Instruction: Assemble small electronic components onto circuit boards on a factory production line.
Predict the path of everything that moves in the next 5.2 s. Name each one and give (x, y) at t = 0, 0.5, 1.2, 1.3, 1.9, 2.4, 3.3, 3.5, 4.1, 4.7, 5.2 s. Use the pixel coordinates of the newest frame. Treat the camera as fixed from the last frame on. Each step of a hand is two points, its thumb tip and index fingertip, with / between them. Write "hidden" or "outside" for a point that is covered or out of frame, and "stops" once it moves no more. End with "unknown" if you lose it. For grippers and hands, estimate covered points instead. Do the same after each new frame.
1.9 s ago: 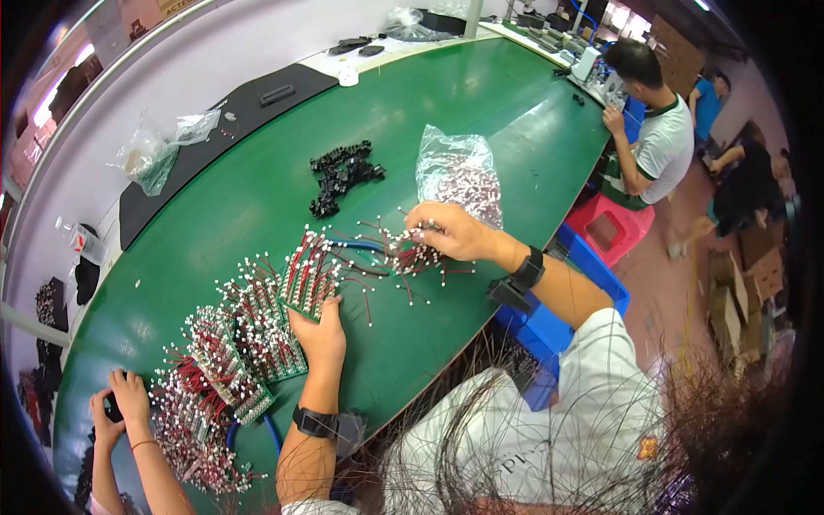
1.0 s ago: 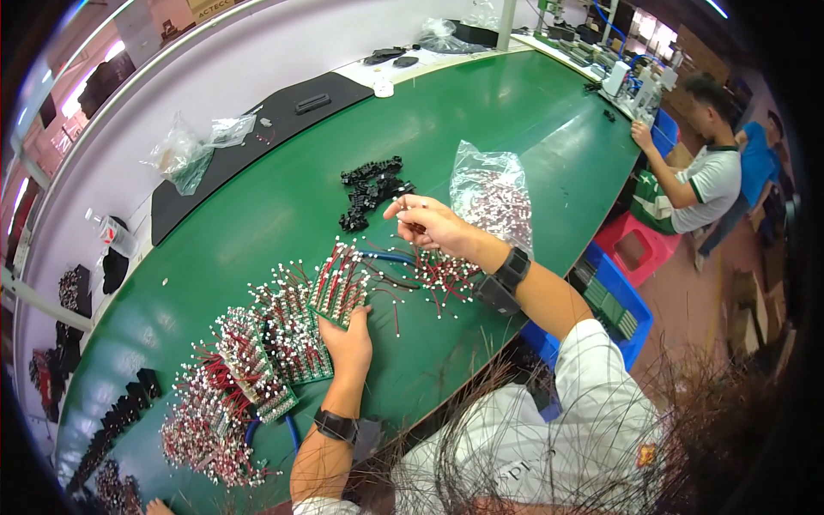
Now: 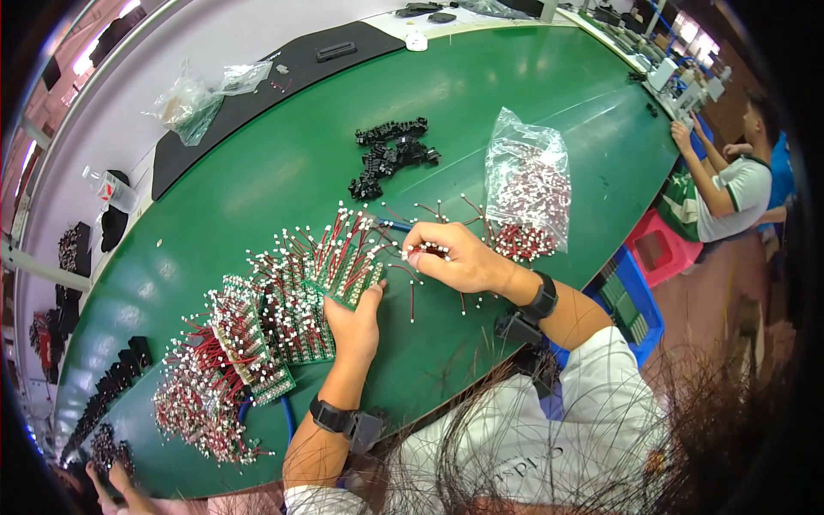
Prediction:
green circuit board with red wires: (346, 267) (351, 267) (376, 277) (377, 277) (389, 270) (370, 273) (356, 272) (334, 275) (334, 270) (340, 270) (365, 265)
handful of red wires with white connectors: (430, 250) (425, 269) (413, 274) (414, 274) (422, 270) (400, 276) (399, 268) (408, 259) (432, 230) (419, 255) (415, 270)
left hand: (375, 285)/(356, 263) (381, 286)/(363, 262) (403, 296)/(396, 277) (405, 297)/(397, 277) (404, 297)/(394, 271) (391, 298)/(375, 272) (371, 289)/(351, 272) (360, 291)/(337, 274) (357, 289)/(336, 269) (364, 290)/(342, 274) (398, 288)/(384, 268)
right hand: (416, 257)/(412, 256) (411, 277)/(410, 275) (404, 284)/(403, 270) (404, 284)/(403, 270) (408, 281)/(405, 264) (396, 281)/(406, 272) (404, 277)/(403, 264) (414, 264)/(415, 252) (420, 242)/(417, 237) (405, 269)/(401, 262) (398, 278)/(403, 270)

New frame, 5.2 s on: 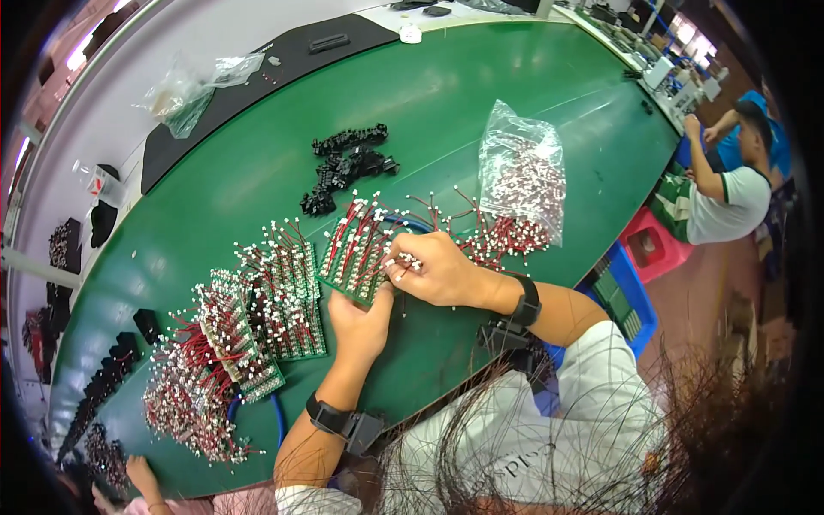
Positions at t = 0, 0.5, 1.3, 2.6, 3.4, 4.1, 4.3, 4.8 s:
left hand: (389, 281)/(374, 261) (393, 284)/(384, 263) (393, 287)/(388, 277) (365, 274)/(354, 258) (366, 275)/(351, 256) (375, 276)/(365, 258) (386, 280)/(375, 260) (389, 282)/(378, 264)
right hand: (389, 271)/(394, 263) (393, 267)/(394, 256) (397, 271)/(393, 256) (404, 267)/(398, 260) (409, 269)/(399, 259) (397, 275)/(394, 265) (394, 267)/(392, 255) (390, 271)/(391, 258)

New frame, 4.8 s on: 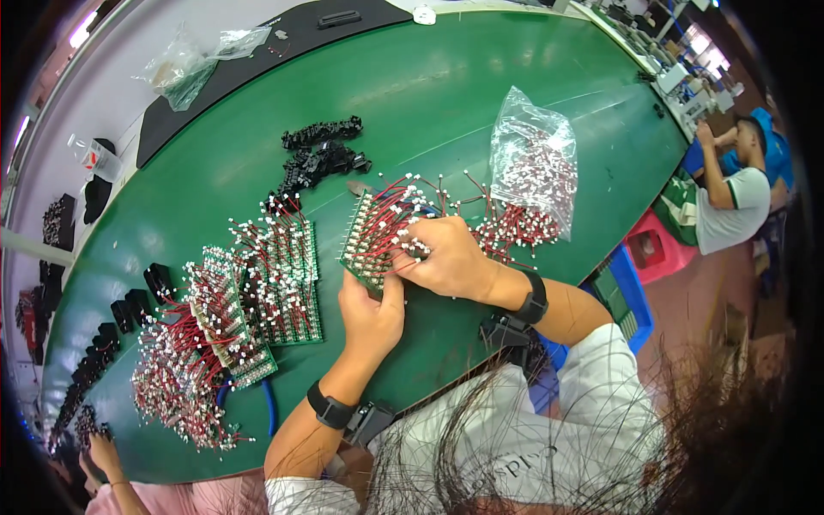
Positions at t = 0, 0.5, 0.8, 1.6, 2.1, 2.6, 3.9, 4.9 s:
green circuit board with red wires: (372, 238) (373, 240) (378, 241) (354, 236) (364, 236) (371, 237) (354, 237) (348, 233)
left hand: (393, 267)/(382, 247) (395, 265)/(384, 245) (394, 270)/(386, 250) (374, 256)/(364, 236) (393, 260)/(380, 238) (397, 259)/(382, 240) (374, 260)/(367, 240) (369, 257)/(359, 240)
right hand: (395, 255)/(396, 241) (392, 255)/(392, 239) (396, 256)/(397, 243) (392, 258)/(390, 250) (391, 256)/(389, 243) (394, 256)/(392, 246) (394, 254)/(392, 242) (402, 265)/(395, 261)

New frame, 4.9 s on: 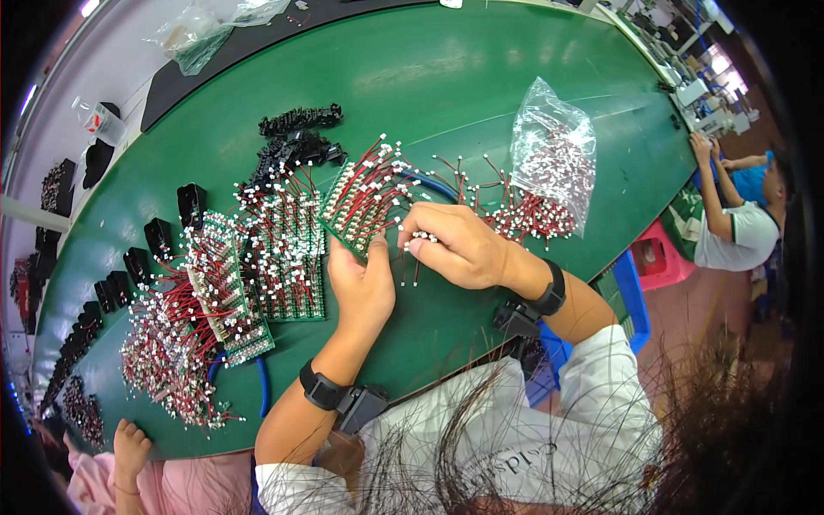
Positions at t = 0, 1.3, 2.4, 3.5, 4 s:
green circuit board with red wires: (359, 207) (387, 210) (374, 205) (369, 204) (386, 210)
left hand: (379, 234)/(370, 215) (404, 242)/(393, 218) (388, 236)/(378, 210) (383, 235)/(370, 210) (304, 198)/(319, 166)
right hand: (415, 245)/(408, 240) (408, 240)/(404, 226) (403, 236)/(401, 224) (409, 239)/(403, 231) (406, 246)/(404, 232)

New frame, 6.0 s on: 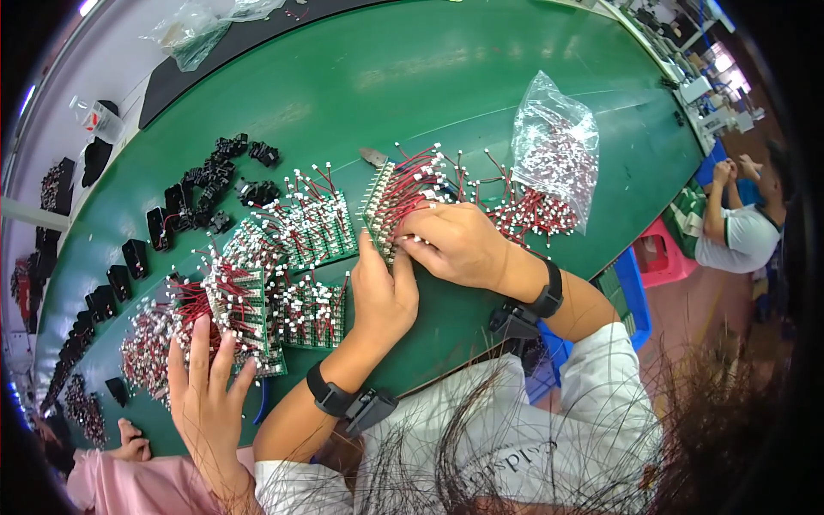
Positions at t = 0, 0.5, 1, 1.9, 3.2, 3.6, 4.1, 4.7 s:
green circuit board with red wires: (389, 207) (399, 201) (369, 206) (364, 197) (423, 217) (426, 220) (431, 222) (404, 222)
handful of red wires with white connectors: (417, 238) (458, 209) (430, 214) (472, 216) (459, 269) (451, 277) (445, 279) (478, 247)
left hand: (404, 250)/(384, 223) (376, 274)/(373, 271) (393, 240)/(371, 207) (387, 241)/(356, 203) (441, 264)/(404, 225) (442, 266)/(410, 228) (441, 272)/(413, 235) (419, 260)/(402, 233)
right hand: (408, 245)/(406, 234) (446, 215)/(445, 207) (428, 221)/(425, 212) (452, 225)/(453, 216) (446, 276)/(455, 267) (443, 281)/(451, 271) (443, 286)/(450, 275) (467, 253)/(471, 243)

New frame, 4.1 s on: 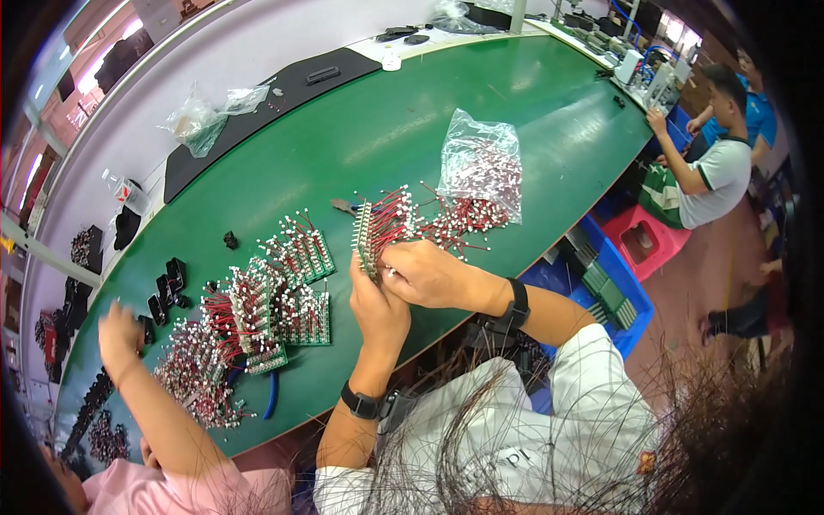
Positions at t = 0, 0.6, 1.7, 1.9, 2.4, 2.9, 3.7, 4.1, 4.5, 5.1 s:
green circuit board with red wires: (373, 234) (365, 245) (367, 271) stops
handful of red wires with white connectors: (389, 272) (419, 250) hidden hidden hidden hidden hidden hidden hidden hidden
stack of wired circuit boards: (251, 319) (251, 319) (251, 319) (252, 316) (248, 317) (224, 312) (207, 286) (370, 258) (594, 318) (548, 316)
bunch of wired green circuit boards: (301, 286) (301, 286) (301, 286) (306, 306) (306, 306) (293, 289) (300, 268) (511, 318) (624, 358) (568, 352)
left hand: (388, 269)/(363, 246) (380, 271)/(365, 254) (247, 344)/(195, 325) (251, 322)/(212, 306) (224, 311)/(217, 314) (191, 315)/(188, 321) (169, 300)/(165, 302) (314, 264)/(301, 247) (593, 309)/(591, 303) (552, 310)/(550, 306)
right hand: (388, 276)/(393, 268) (409, 255)/(413, 249) (303, 310)/(256, 255) (296, 298)/(263, 260) (282, 273)/(280, 270) (274, 253)/(274, 250) (270, 212)/(275, 199) (531, 259)/(543, 253) (646, 345)/(651, 343) (587, 336)/(591, 331)

